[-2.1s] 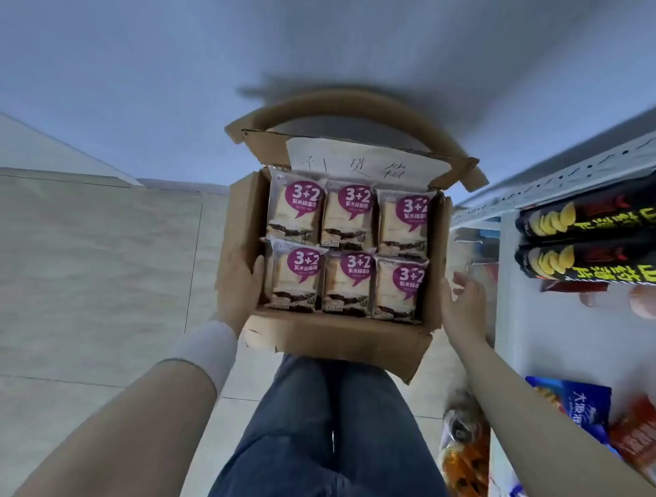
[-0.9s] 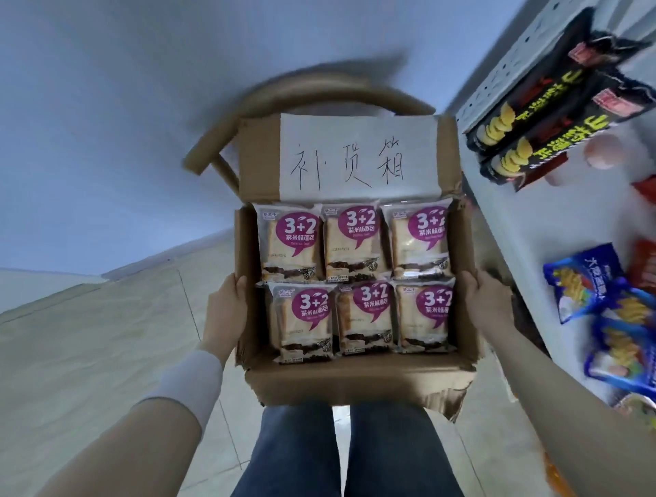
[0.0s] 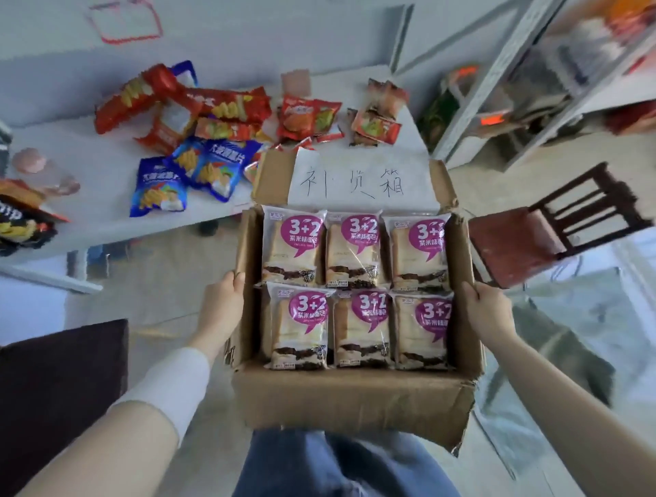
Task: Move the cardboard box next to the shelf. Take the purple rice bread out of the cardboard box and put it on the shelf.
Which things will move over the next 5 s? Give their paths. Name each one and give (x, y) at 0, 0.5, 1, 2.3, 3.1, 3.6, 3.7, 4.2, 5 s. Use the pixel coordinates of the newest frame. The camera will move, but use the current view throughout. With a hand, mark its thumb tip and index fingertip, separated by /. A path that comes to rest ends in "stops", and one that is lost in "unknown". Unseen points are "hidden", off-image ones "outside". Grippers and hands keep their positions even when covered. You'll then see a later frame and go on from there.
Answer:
cardboard box with paper label: (355, 297) (540, 222) (576, 220) (563, 225) stops
purple rice bread pack: (293, 246) (293, 246) (293, 246) (549, 196) (590, 122) outside outside outside outside
purple rice bread pack: (298, 327) (298, 327) (298, 327) (524, 207) (584, 191) (620, 44) outside outside outside
left hand: (239, 272)/(239, 286) (464, 153)/(449, 163) (539, 157)/(524, 165) (564, 189)/(558, 177) (601, 114)/(596, 101) outside outside outside outside
right hand: (467, 284)/(468, 307) (648, 272)/(630, 285) (638, 277)/(621, 284) (512, 208)/(517, 226) (562, 199)/(562, 206) (584, 95)/(589, 85) (573, 46)/(584, 32) outside outside

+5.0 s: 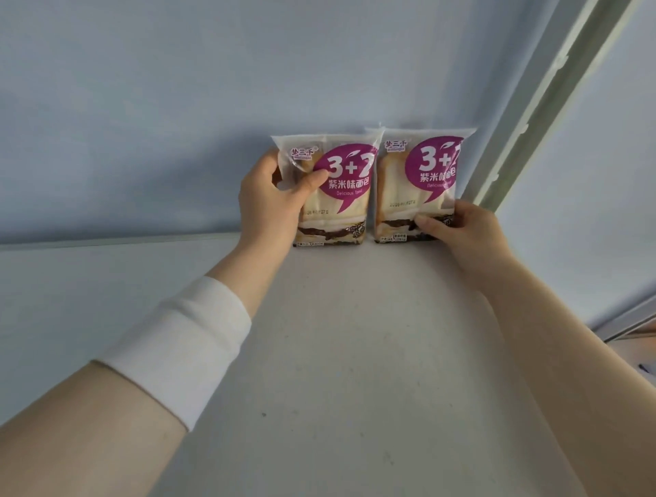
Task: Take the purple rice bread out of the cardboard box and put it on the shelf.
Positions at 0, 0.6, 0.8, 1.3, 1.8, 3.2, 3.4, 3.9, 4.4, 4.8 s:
purple rice bread pack: (332, 190) (331, 174) stops
purple rice bread pack: outside outside outside outside outside outside outside hidden outside (322, 257)
purple rice bread pack: outside outside outside outside outside outside outside outside outside (453, 254)
left hand: (328, 166)/(309, 159) (315, 188)/(261, 156) (331, 332)/(341, 266) unknown
right hand: (415, 218)/(419, 204) (425, 248)/(475, 208) (448, 380)/(497, 313) unknown

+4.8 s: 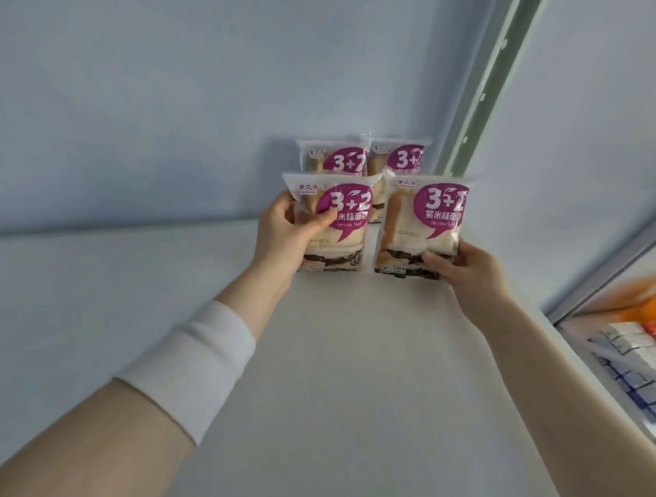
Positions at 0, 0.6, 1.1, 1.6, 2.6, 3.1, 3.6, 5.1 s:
purple rice bread pack: (334, 221) (339, 196) (335, 183) stops
purple rice bread pack: (421, 225) (402, 198) (406, 184) stops
purple rice bread pack: outside outside outside outside outside outside outside (336, 221)
purple rice bread pack: outside outside outside outside outside outside outside (408, 218)
left hand: (338, 211)/(322, 194) (341, 185)/(303, 175) (355, 382)/(358, 310) unknown
right hand: (422, 257)/(424, 243) (404, 219)/(426, 209) (469, 407)/(507, 338) unknown

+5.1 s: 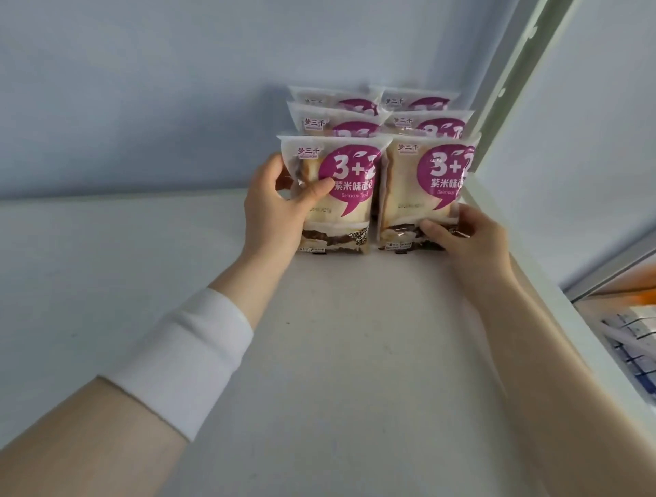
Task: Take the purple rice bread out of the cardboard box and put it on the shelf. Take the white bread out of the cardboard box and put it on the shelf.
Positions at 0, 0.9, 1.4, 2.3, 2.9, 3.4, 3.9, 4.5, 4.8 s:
white bread in clear bag: outside outside outside outside outside outside outside (76, 320) (143, 195)
white bread in clear bag: outside outside outside outside outside outside hidden (232, 449) (230, 197)
left hand: (335, 177)/(309, 165) outside outside outside outside outside unknown
right hand: (418, 222)/(430, 210) outside unknown

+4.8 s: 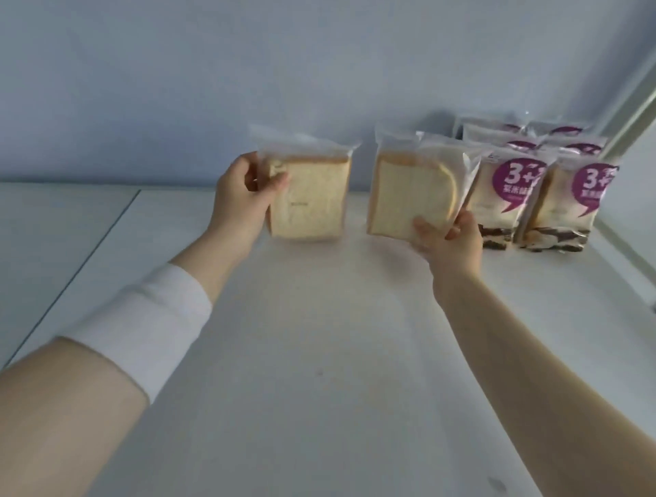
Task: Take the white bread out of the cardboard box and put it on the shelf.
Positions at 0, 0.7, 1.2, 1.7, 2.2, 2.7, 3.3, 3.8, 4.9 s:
white bread in clear bag: (306, 192) (321, 164) (325, 141) stops
white bread in clear bag: (416, 193) (398, 159) stops
white bread in clear bag: outside outside outside outside outside outside outside outside (225, 390)
white bread in clear bag: outside outside outside outside outside outside outside outside (448, 369)
left hand: (290, 173)/(276, 165) (307, 140)/(287, 129) (327, 264)/(332, 224) outside outside outside outside outside (212, 328)/(172, 306)
right hand: (412, 220)/(434, 216) (401, 179)/(426, 170) (399, 280)/(422, 236) outside unknown

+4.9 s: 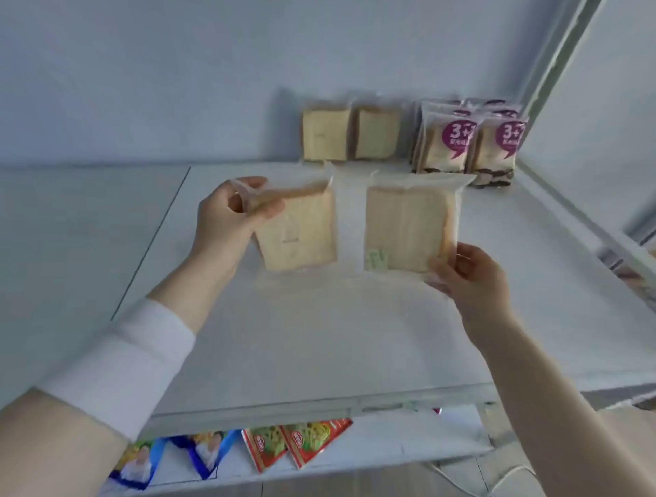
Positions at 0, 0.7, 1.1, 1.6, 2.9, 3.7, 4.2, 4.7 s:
white bread in clear bag: (295, 225) (321, 137) stops
white bread in clear bag: (411, 226) (378, 142) stops
white bread in clear bag: hidden hidden hidden hidden outside outside outside (307, 248)
white bread in clear bag: hidden hidden hidden hidden outside outside outside (437, 248)
left hand: (282, 204)/(266, 185) (313, 121)/(300, 107) (307, 133)/(274, 123) (478, 298)/(488, 259) outside outside outside (290, 238)/(274, 224)
right hand: (430, 260)/(439, 244) (388, 163)/(406, 153) (379, 167)/(408, 142) (546, 319)/(559, 278) outside outside outside (445, 273)/(455, 269)

